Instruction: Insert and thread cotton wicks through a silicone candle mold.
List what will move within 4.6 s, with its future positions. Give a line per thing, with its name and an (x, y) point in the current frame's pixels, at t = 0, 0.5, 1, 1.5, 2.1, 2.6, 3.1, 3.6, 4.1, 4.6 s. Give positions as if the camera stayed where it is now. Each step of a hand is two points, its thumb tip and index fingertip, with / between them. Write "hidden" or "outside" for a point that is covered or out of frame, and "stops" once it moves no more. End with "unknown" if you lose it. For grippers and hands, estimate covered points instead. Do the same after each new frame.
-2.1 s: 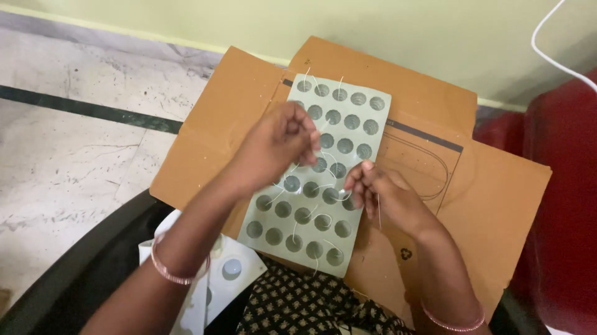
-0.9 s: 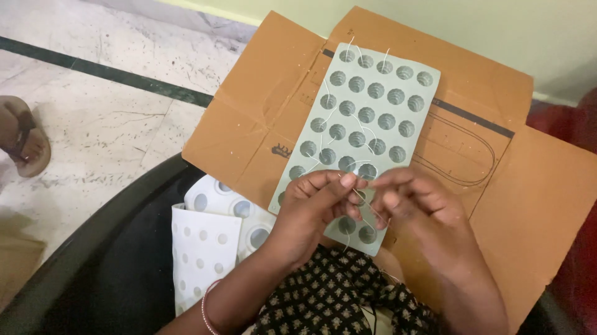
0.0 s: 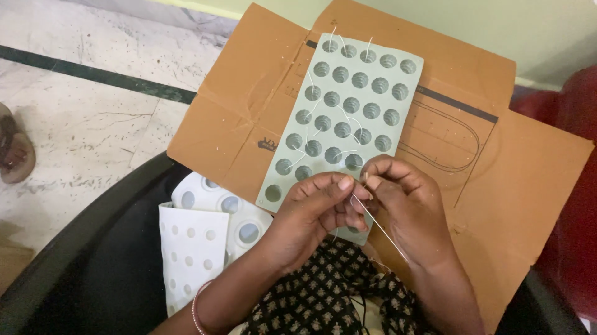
long metal needle: (347, 197) (348, 206) (361, 180) (363, 182) (363, 181) (360, 180) (360, 179) (359, 178) (360, 175) hidden
white cotton wick piece: (376, 223) (406, 159) (381, 171) (370, 176) (373, 179) (369, 178) (366, 178) (364, 175) (365, 173) (353, 175)
left hand: (344, 180)/(363, 197) (332, 176)/(349, 156) (351, 187)/(358, 174) (358, 191)/(361, 176) (359, 190)/(359, 177) (356, 187)/(358, 173) (356, 186)/(358, 174) (357, 186)/(357, 175) (357, 190)/(359, 167) (344, 185)/(352, 168)
right hand: (371, 178)/(364, 183) (411, 164)/(412, 138) (385, 177)/(385, 169) (375, 184)/(375, 177) (372, 187)/(381, 177) (367, 185)/(374, 176) (366, 185)/(373, 176) (366, 180)/(373, 174) (371, 180)/(372, 174) (364, 181)/(356, 172)

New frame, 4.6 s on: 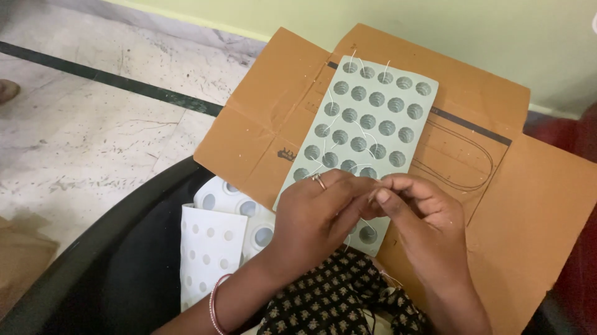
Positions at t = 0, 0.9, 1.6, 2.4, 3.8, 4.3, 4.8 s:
pale green silicone candle mold: (358, 148) (358, 148) (365, 134) (364, 129) (424, 139) (377, 171) (363, 170)
long metal needle: hidden hidden (385, 108) (381, 106) (387, 98) (385, 127) (384, 159)
white cotton wick piece: (375, 189) (376, 178) (408, 107) (400, 115) hidden hidden hidden
left hand: (367, 197)/(375, 182) (375, 177)/(377, 173) (344, 110)/(333, 104) (345, 105)/(327, 97) (380, 167)/(408, 136) (367, 201)/(377, 203) (363, 192)/(376, 189)
right hand: (386, 196)/(377, 187) (383, 188)/(378, 182) (406, 107)/(412, 100) (400, 112)/(404, 105) (368, 157)/(388, 145) (477, 264)/(462, 245) (397, 160)/(388, 159)

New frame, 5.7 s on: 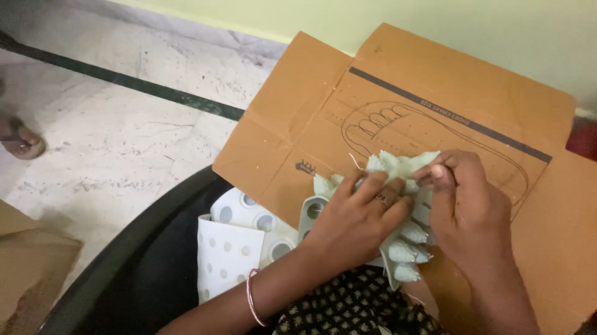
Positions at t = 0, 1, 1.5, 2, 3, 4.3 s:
pale green silicone candle mold: (382, 207) (396, 207) (399, 197) (374, 163) (410, 134) (430, 139)
long metal needle: (410, 177) (429, 171) hidden hidden hidden hidden
left hand: (392, 222)/(405, 202) (386, 215)/(403, 194) (396, 203)/(396, 166) (362, 112)/(369, 121) (386, 139)/(379, 108) (424, 179)/(435, 146)
right hand: (437, 166)/(439, 166) (472, 144)/(466, 148) outside (426, 135)/(410, 121) (379, 141)/(384, 127) (192, 66)/(190, 44)

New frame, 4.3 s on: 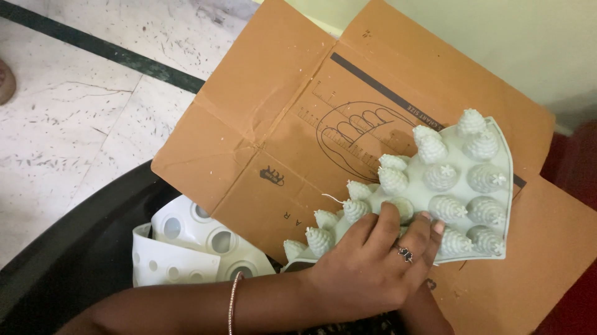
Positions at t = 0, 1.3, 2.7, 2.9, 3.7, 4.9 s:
white silicone mold with small cavities: (173, 268) (173, 268) (173, 268) (173, 268) (151, 301) hidden
left hand: (415, 258)/(431, 225) (320, 203)/(310, 190) outside (306, 272)/(285, 262) (212, 284)/(179, 223) unknown
right hand: (123, 147)/(118, 125) outside (545, 271)/(527, 255) (505, 275)/(490, 262) (471, 262)/(457, 239) (459, 248)/(445, 233)

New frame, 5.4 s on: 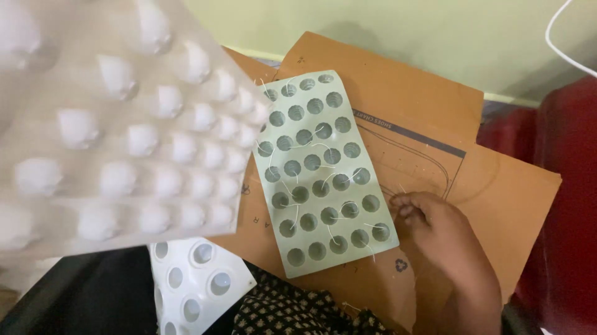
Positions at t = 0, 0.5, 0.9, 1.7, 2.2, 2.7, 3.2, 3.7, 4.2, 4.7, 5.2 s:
white silicone mold with small cavities: hidden (244, 210) (233, 187) (231, 191) (241, 197) (238, 199) (239, 201) (239, 200) (240, 203) (234, 204) (241, 204)
red-handled scissors: hidden hidden hidden (333, 291) hidden hidden hidden hidden (337, 302) outside (523, 192)
spool of white cotton thread: hidden hidden hidden hidden hidden outside outside outside (324, 332) outside outside
right hand: (412, 217)/(399, 203) (420, 221)/(413, 204) outside/(303, 310) outside outside/(354, 320) outside/(398, 333) outside outside/(337, 328) outside/(333, 318) outside (581, 237)/(570, 224)

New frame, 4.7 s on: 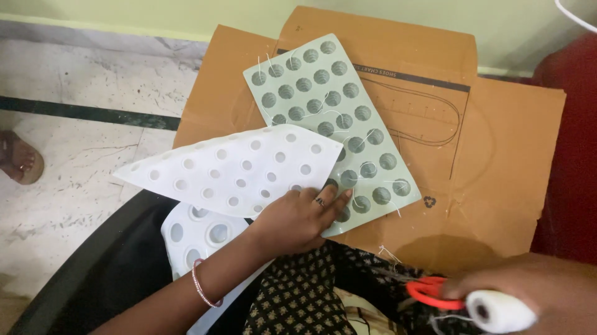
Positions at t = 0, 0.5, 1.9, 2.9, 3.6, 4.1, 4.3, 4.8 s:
white silicone mold with small cavities: (238, 169) (243, 171) (244, 217) (232, 175) stops
red-handled scissors: (424, 287) (518, 136) (449, 119) (453, 90) stops
spool of white cotton thread: (499, 312) outside (470, 159) (452, 178) (420, 153) (407, 146) (413, 143) (413, 140)
left hand: (323, 234)/(346, 191) (335, 238)/(350, 186) (285, 265)/(293, 250) unknown
right hand: outside/(447, 295) (577, 174)/(566, 165) (455, 165)/(467, 144) (440, 180)/(454, 158) (413, 161)/(423, 150) (417, 153)/(422, 154) (407, 150)/(424, 146) (389, 145)/(389, 146)

